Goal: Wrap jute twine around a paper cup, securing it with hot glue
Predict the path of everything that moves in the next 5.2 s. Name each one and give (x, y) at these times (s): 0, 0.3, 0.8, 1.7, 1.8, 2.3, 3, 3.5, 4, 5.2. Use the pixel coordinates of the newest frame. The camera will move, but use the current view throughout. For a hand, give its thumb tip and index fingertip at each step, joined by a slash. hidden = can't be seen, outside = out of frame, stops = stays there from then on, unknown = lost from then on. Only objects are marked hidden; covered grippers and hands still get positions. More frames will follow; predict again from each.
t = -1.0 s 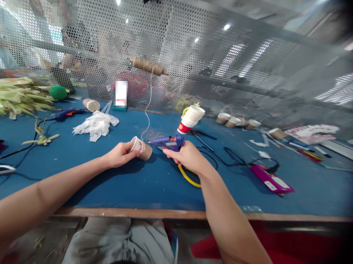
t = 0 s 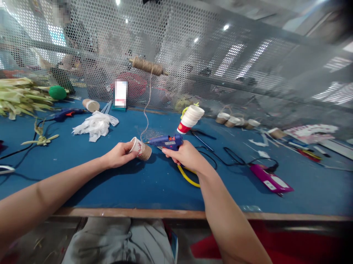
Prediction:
twine-wrapped paper cup: (141, 150) (141, 150) (140, 151) (140, 150) (140, 149) (140, 147) (143, 151) (146, 155) stops
blue hot glue gun: (170, 142) (171, 142) (170, 144) (173, 143) (176, 137) (178, 137) (178, 138) stops
jute twine strand: (145, 112) (145, 112) (145, 112) (145, 112) (145, 112) (145, 112) (152, 116) stops
left hand: (140, 152)/(142, 152) (139, 153)/(143, 152) (136, 157)/(140, 157) (138, 155)/(142, 153) (138, 153)/(141, 152) (138, 151)/(139, 152) (141, 154)/(142, 154) (143, 158)/(143, 160) (142, 158)/(142, 161) (143, 161)/(141, 164)
right hand: (163, 150)/(169, 156) (164, 151)/(170, 156) (163, 152)/(170, 158) (166, 152)/(170, 157) (170, 146)/(171, 148) (174, 136)/(177, 142) (148, 134)/(149, 136) (150, 135)/(152, 139) (150, 136)/(153, 141) (146, 142)/(149, 147)

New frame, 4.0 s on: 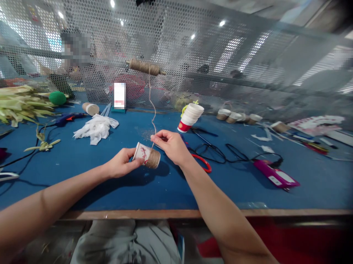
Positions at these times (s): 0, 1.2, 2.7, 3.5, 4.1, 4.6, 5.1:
jute twine strand: (153, 120) (152, 118) (148, 121) stops
right hand: (150, 136)/(153, 141) (146, 142)/(150, 148) (145, 151)/(144, 150) (145, 148)/(147, 150) (144, 148)/(146, 150) (144, 148)/(146, 149) (146, 143)/(145, 146)

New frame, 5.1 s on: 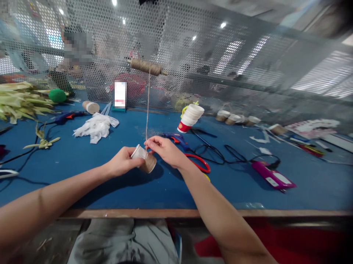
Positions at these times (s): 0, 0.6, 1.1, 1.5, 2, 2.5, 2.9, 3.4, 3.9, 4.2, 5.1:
twine-wrapped paper cup: (144, 159) (149, 171) (149, 170) (151, 172) (145, 156) (145, 154) (141, 150) stops
blue hot glue gun: (178, 139) (178, 139) (178, 139) (178, 139) (175, 137) (177, 126) (173, 138) (172, 147) stops
jute twine strand: (147, 120) (147, 114) (139, 120) (131, 118) (137, 120) stops
spool of jute twine: (146, 67) (146, 67) (146, 67) (138, 63) (140, 67) stops
left hand: (145, 161)/(143, 163) (147, 175)/(147, 178) (149, 174)/(150, 173) (146, 168)/(146, 170) (146, 160)/(146, 160) (145, 160)/(143, 164) (142, 155)/(144, 152) stops
right hand: (147, 142)/(145, 146) (149, 103)/(149, 103) (144, 129)/(136, 129) (137, 169)/(134, 164) (177, 139)/(178, 139) (177, 136)/(177, 133) (166, 149)/(166, 151) (164, 155)/(170, 159) (164, 158)/(170, 162) stops

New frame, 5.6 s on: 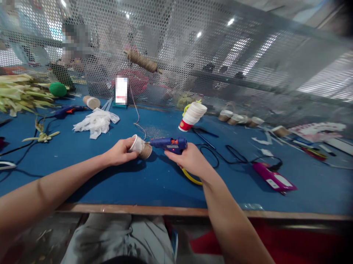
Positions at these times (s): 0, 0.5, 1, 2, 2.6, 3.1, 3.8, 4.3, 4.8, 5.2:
twine-wrapped paper cup: (141, 147) (142, 147) (142, 148) (140, 147) (141, 148) (142, 148) (142, 149) (147, 152) (150, 159) (147, 157)
blue hot glue gun: (174, 144) (174, 144) (174, 145) (172, 148) (174, 144) (172, 142) (179, 130) (177, 134) stops
jute twine strand: (138, 117) (138, 117) (138, 117) (138, 117) (138, 117) (138, 117) (138, 117) (138, 117) (142, 129) (149, 125)
left hand: (138, 154)/(143, 150) (138, 154)/(140, 155) (139, 154)/(141, 155) (138, 153)/(145, 147) (138, 154)/(142, 153) (140, 155)/(141, 156) (139, 147)/(144, 150) (142, 157)/(142, 164) (144, 159)/(145, 168) (142, 152)/(145, 159)
right hand: (166, 153)/(174, 158) (165, 152)/(172, 157) (166, 154)/(173, 159) (165, 157)/(170, 161) (165, 152)/(172, 158) (164, 150)/(170, 155) (174, 132)/(178, 137) (153, 132)/(150, 144) (155, 134)/(152, 137) (163, 129)/(162, 131)

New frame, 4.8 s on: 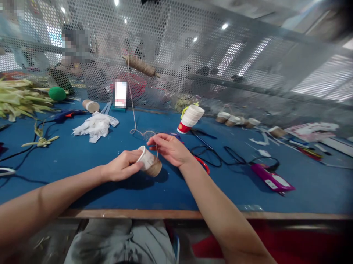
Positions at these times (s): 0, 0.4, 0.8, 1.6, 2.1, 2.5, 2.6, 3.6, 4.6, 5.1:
twine-wrapped paper cup: (149, 162) (147, 160) (148, 161) (150, 161) (150, 160) (149, 160) (149, 160) (146, 149) (140, 155) (140, 155)
jute twine strand: (141, 133) (148, 128) (147, 128) (143, 129) (141, 128) (139, 127) (139, 127) (138, 123) stops
left hand: (144, 163)/(145, 171) (142, 155)/(144, 162) (143, 157)/(147, 162) (143, 161)/(142, 171) (141, 161)/(144, 171) (141, 160)/(144, 170) (141, 161)/(144, 170) (141, 159)/(149, 160) (142, 151)/(141, 159) (141, 151)/(141, 159)
right hand: (154, 138)/(151, 140) (161, 132)/(161, 134) (158, 133)/(158, 136) (153, 137)/(152, 140) (149, 140)/(148, 143) (144, 143)/(145, 146) (144, 143)/(145, 147) (156, 146)/(149, 144) (147, 149)/(146, 147) (180, 131)/(180, 137)

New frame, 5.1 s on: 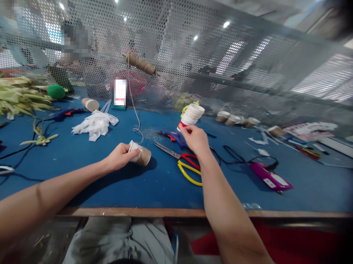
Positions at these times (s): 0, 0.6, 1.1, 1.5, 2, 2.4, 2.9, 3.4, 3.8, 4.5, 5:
blue hot glue gun: (174, 137) (178, 123) (171, 140) (167, 147) (165, 150) (164, 150) (165, 150) (166, 149) (167, 146) stops
right hand: (180, 131)/(180, 136) (175, 135)/(176, 132) (164, 150)/(168, 155) (161, 156)/(169, 160) (162, 158)/(166, 161) (162, 159)/(168, 163) (163, 159)/(168, 163) (164, 156)/(168, 160) stops

